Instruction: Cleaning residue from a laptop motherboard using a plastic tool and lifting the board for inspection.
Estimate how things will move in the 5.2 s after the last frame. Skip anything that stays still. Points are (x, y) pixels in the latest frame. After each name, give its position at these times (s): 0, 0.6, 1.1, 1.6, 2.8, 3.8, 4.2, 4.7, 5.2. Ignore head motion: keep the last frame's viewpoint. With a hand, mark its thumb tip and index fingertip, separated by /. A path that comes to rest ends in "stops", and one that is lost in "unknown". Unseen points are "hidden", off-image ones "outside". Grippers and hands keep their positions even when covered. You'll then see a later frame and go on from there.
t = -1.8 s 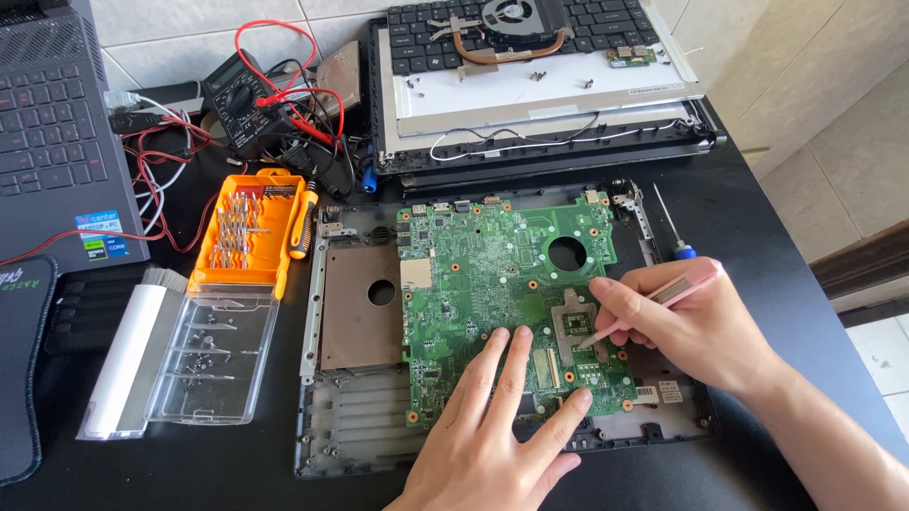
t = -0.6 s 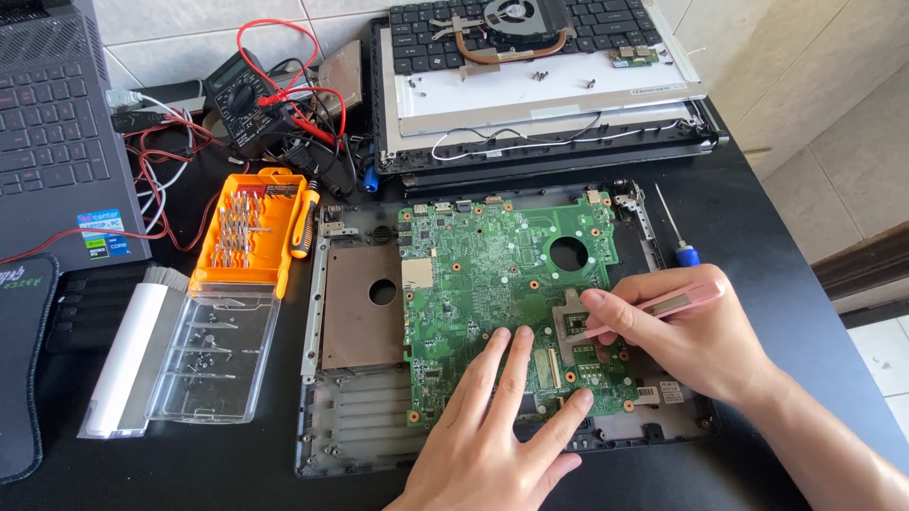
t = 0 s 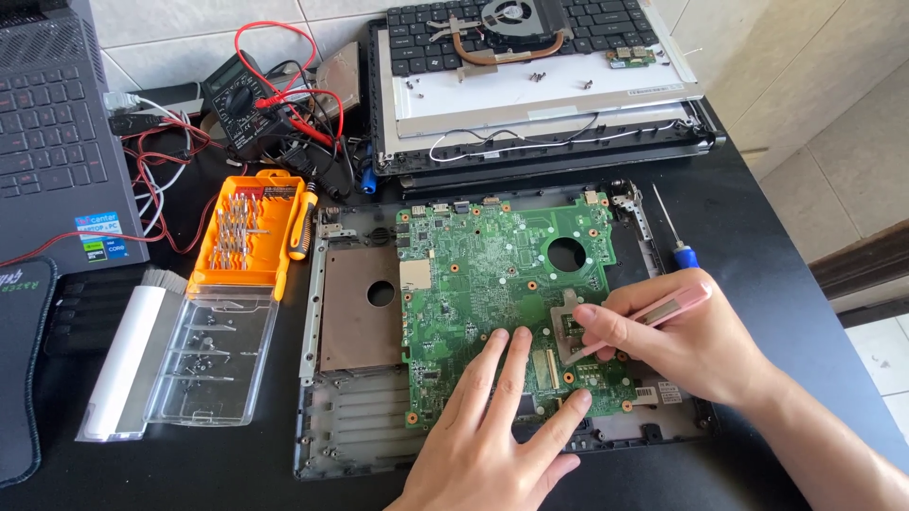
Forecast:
pink pen-shaped scraping tool: (639, 325) (638, 318) (638, 305) (641, 300) (655, 286) stops
right hand: (575, 315)/(591, 352) (576, 310)/(585, 343) (582, 297)/(574, 297) (591, 283)/(581, 302) (608, 253)/(593, 289) (603, 265)/(593, 293) (607, 264)/(594, 289) (607, 266)/(595, 301) (602, 276)/(592, 296)

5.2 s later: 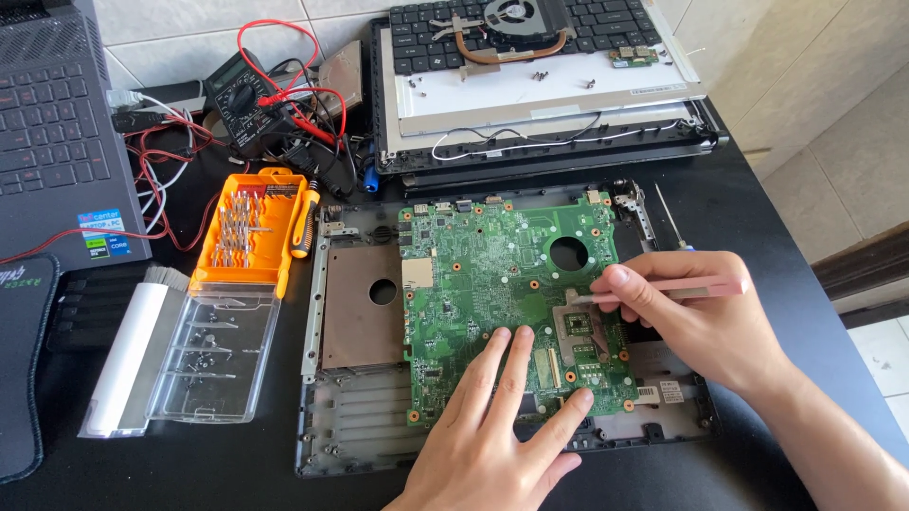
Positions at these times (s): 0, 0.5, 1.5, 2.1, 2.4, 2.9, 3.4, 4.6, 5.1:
pink pen-shaped scraping tool: (659, 292) (654, 299) (647, 309) (648, 306) (647, 318) (645, 328) (636, 334) (636, 341) (636, 351)
right hand: (605, 275)/(594, 295) (588, 298)/(586, 301) (590, 290)/(584, 318) (592, 293)/(589, 309) (589, 313)/(591, 341) (586, 323)/(590, 349) (575, 325)/(571, 348) (575, 339)/(581, 362) (574, 351)/(607, 382)

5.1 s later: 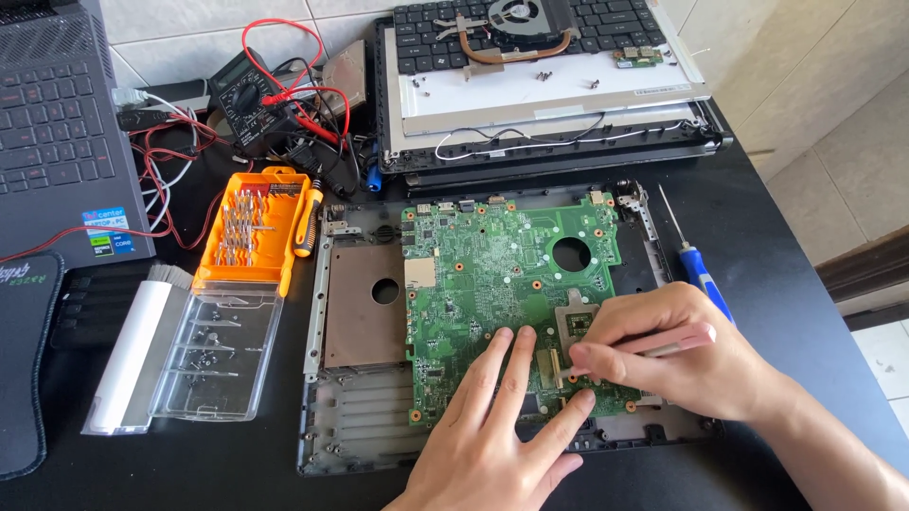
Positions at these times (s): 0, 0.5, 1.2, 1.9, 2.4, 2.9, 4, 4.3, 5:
pink pen-shaped scraping tool: (638, 352) (638, 355) (634, 333) (636, 350) (637, 341) (632, 338) (637, 341) (635, 354) (637, 343)
right hand: (576, 352)/(608, 383) (573, 356)/(620, 389) (574, 327)/(572, 351) (575, 353)/(593, 377) (574, 336)/(584, 363) (573, 330)/(572, 354) (576, 333)/(580, 363) (575, 352)/(606, 390) (575, 337)/(575, 364)

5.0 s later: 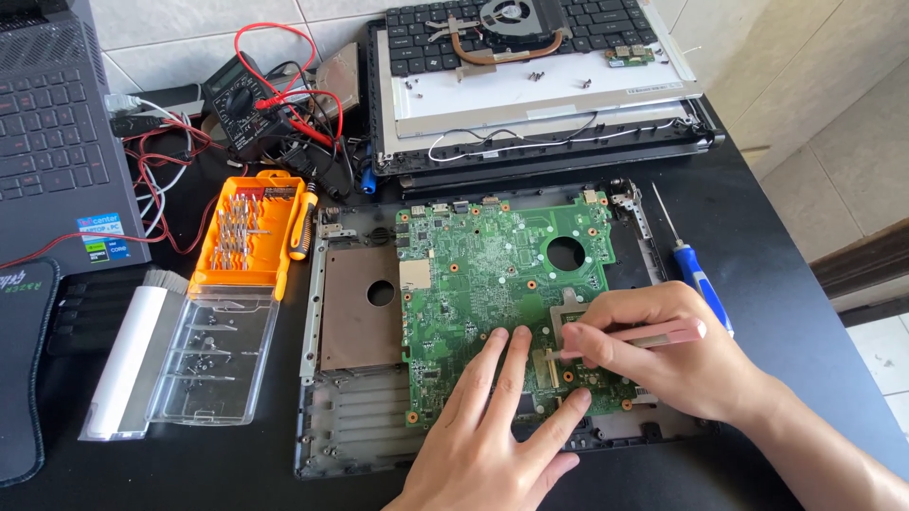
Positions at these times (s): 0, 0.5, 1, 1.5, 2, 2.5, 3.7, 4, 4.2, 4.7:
pink pen-shaped scraping tool: (631, 341) (644, 325) (638, 345) (596, 390) (593, 391) (597, 384) (602, 372) (605, 371) (604, 375) (605, 365)
left hand: (574, 460)/(583, 393) (574, 460)/(583, 392) (517, 450)/(507, 325) (520, 441)/(512, 319) (518, 441)/(511, 319) (516, 443)/(512, 320) (521, 441)/(516, 318) (521, 439)/(518, 318) (521, 436)/(519, 317) (521, 429)/(516, 319)
right hand: (569, 336)/(569, 362) (589, 308)/(588, 346) (580, 325)/(569, 362) (538, 364)/(547, 411) (536, 372)/(546, 418) (538, 370)/(546, 414) (545, 355)/(553, 406) (546, 356)/(559, 407) (544, 360)/(559, 412) (549, 347)/(561, 400)

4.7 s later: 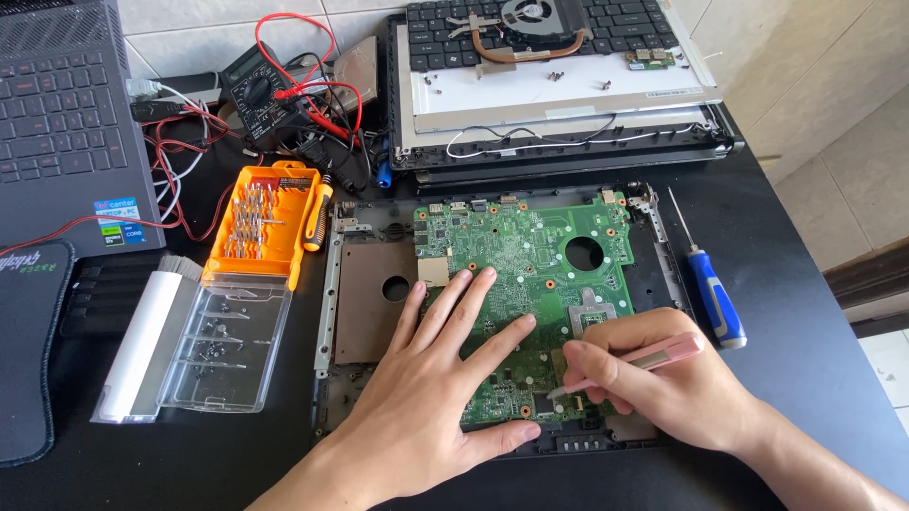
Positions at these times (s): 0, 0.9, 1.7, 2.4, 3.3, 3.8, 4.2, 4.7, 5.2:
pink pen-shaped scraping tool: (625, 368) (623, 373) (618, 386) (617, 382) (622, 383) (626, 378) stops
right hand: (569, 348)/(578, 402) (563, 354)/(569, 403) (556, 375)/(571, 417) (557, 370)/(574, 407) (561, 364)/(571, 413) (565, 358)/(574, 410) (565, 358)/(569, 403) (565, 352)/(574, 400) (567, 351)/(582, 405)

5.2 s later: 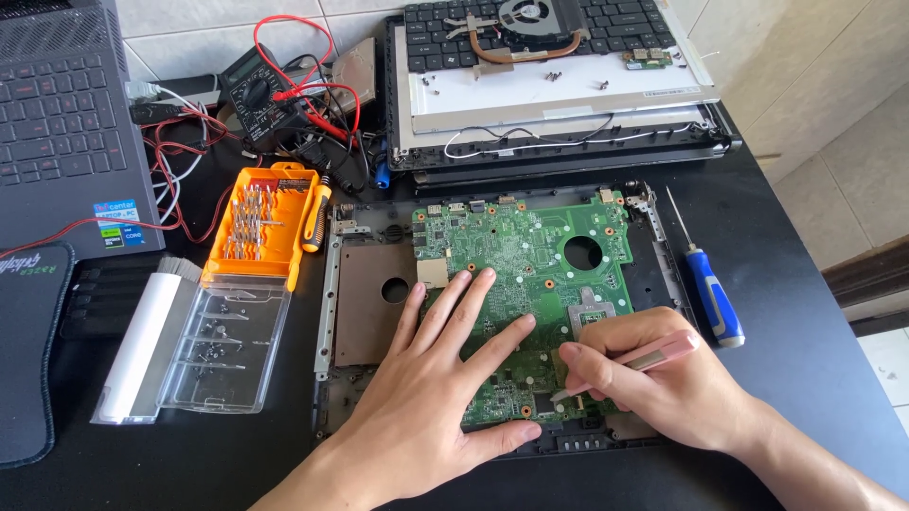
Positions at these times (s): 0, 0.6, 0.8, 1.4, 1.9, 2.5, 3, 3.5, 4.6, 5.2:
right hand: (564, 349)/(580, 403) (559, 354)/(572, 401) (559, 360)/(578, 413) (557, 361)/(564, 404) (558, 372)/(571, 420) (561, 359)/(573, 410) (561, 357)/(575, 410) (562, 348)/(573, 401) (566, 348)/(575, 403) (560, 359)/(564, 401)

